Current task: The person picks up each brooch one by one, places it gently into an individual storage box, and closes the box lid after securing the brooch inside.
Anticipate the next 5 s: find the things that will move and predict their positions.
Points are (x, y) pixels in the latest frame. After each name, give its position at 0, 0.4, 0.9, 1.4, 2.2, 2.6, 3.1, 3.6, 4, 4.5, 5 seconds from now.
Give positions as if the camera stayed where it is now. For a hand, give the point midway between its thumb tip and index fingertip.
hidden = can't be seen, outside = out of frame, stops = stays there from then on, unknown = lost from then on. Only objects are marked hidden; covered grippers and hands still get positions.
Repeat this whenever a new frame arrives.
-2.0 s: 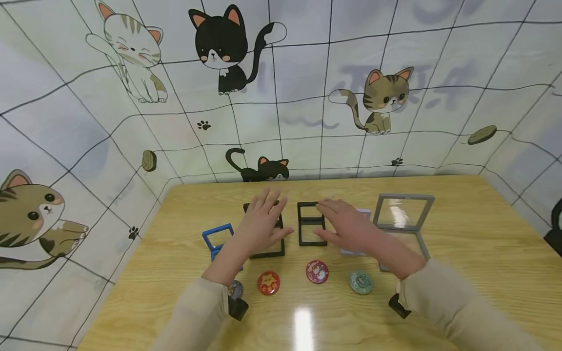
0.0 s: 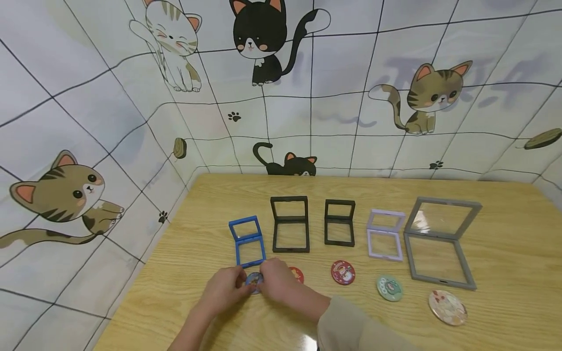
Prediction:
round blue-gray brooch: (255, 283) (255, 284) (251, 278) (248, 258) (250, 251) stops
left hand: (253, 287) (253, 287) (248, 279) (246, 258) (247, 250) (247, 250) (248, 250) (247, 251) (248, 251) (248, 251) (231, 241)
right hand: (265, 285) (264, 283) (260, 276) (257, 259) (258, 251) (258, 252) (258, 251) (258, 249) (258, 250) (259, 250) (262, 252)

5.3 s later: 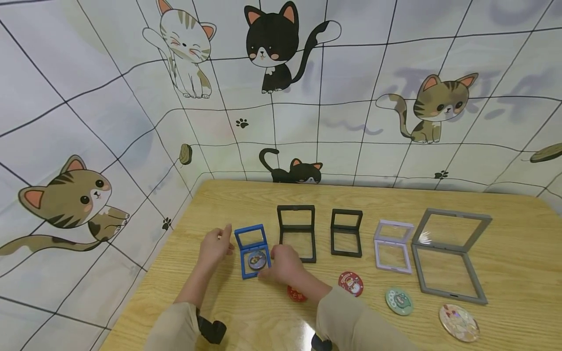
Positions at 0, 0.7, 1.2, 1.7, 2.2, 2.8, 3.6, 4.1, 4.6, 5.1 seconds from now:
left hand: (234, 233) (242, 231) (244, 238) (248, 247) (250, 249) (252, 254) (254, 256) (253, 258) unknown

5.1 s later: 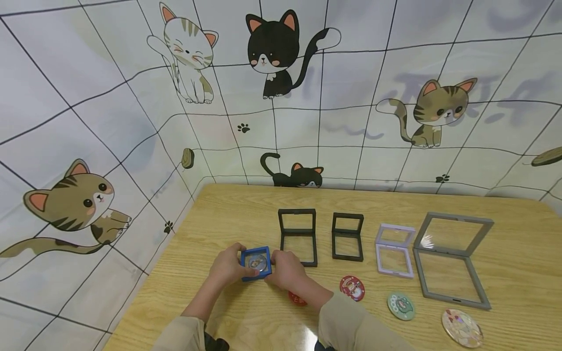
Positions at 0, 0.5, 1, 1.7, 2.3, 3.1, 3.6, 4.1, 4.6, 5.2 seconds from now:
small blue hinged display box: (256, 263) (258, 264) (268, 264) (257, 267) stops
round red brooch with yellow star design: (299, 297) (299, 297) (299, 297) (300, 293) (299, 293) (302, 285) (299, 261) (297, 248) stops
left hand: (255, 262) (256, 256) (275, 269) (297, 294) (298, 297) (300, 282) (297, 257) (295, 246) stops
right hand: (272, 273) (277, 272) (301, 274) (310, 294) (309, 295) (311, 284) (311, 261) (308, 250) stops

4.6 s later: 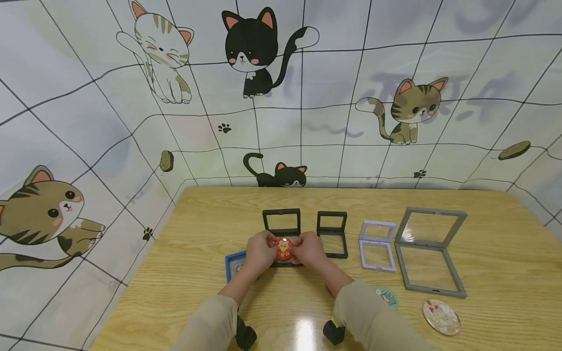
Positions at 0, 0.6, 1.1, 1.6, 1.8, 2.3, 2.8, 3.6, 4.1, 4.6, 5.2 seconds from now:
left hand: (280, 246) (281, 247) (281, 249) (281, 248) (277, 246) (264, 221) (273, 218) stops
right hand: (294, 251) (294, 250) (295, 250) (295, 251) (297, 252) (301, 258) (301, 260) (301, 261) (300, 262) (301, 259) (301, 255)

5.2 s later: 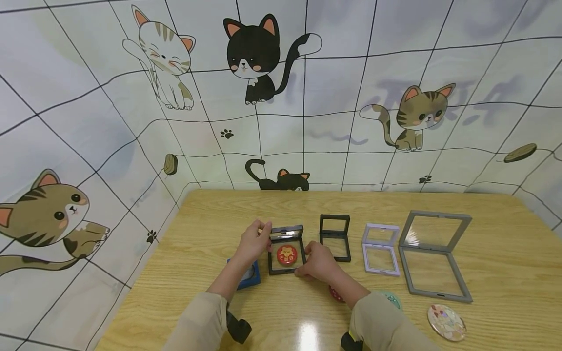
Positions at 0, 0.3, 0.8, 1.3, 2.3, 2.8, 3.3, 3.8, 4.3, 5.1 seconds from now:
left hand: (274, 227) (275, 231) (275, 237) (276, 244) (279, 254) (279, 256) (280, 257) (281, 260) (281, 267) (281, 266)

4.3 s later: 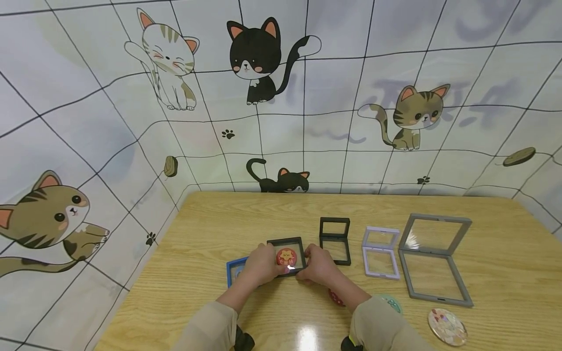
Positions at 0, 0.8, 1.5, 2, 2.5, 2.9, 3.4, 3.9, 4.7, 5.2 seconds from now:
round crimson brooch with white cartoon figure: (336, 296) (336, 296) (336, 296) (340, 293) (340, 293) (339, 287) (337, 263) (335, 248) stops
left hand: (284, 265) (284, 263) (302, 272) (335, 294) (338, 300) (333, 289) (332, 261) (331, 247) stops
right hand: (303, 267) (303, 268) (333, 266) (356, 294) (353, 296) (350, 291) (347, 267) (345, 251) stops

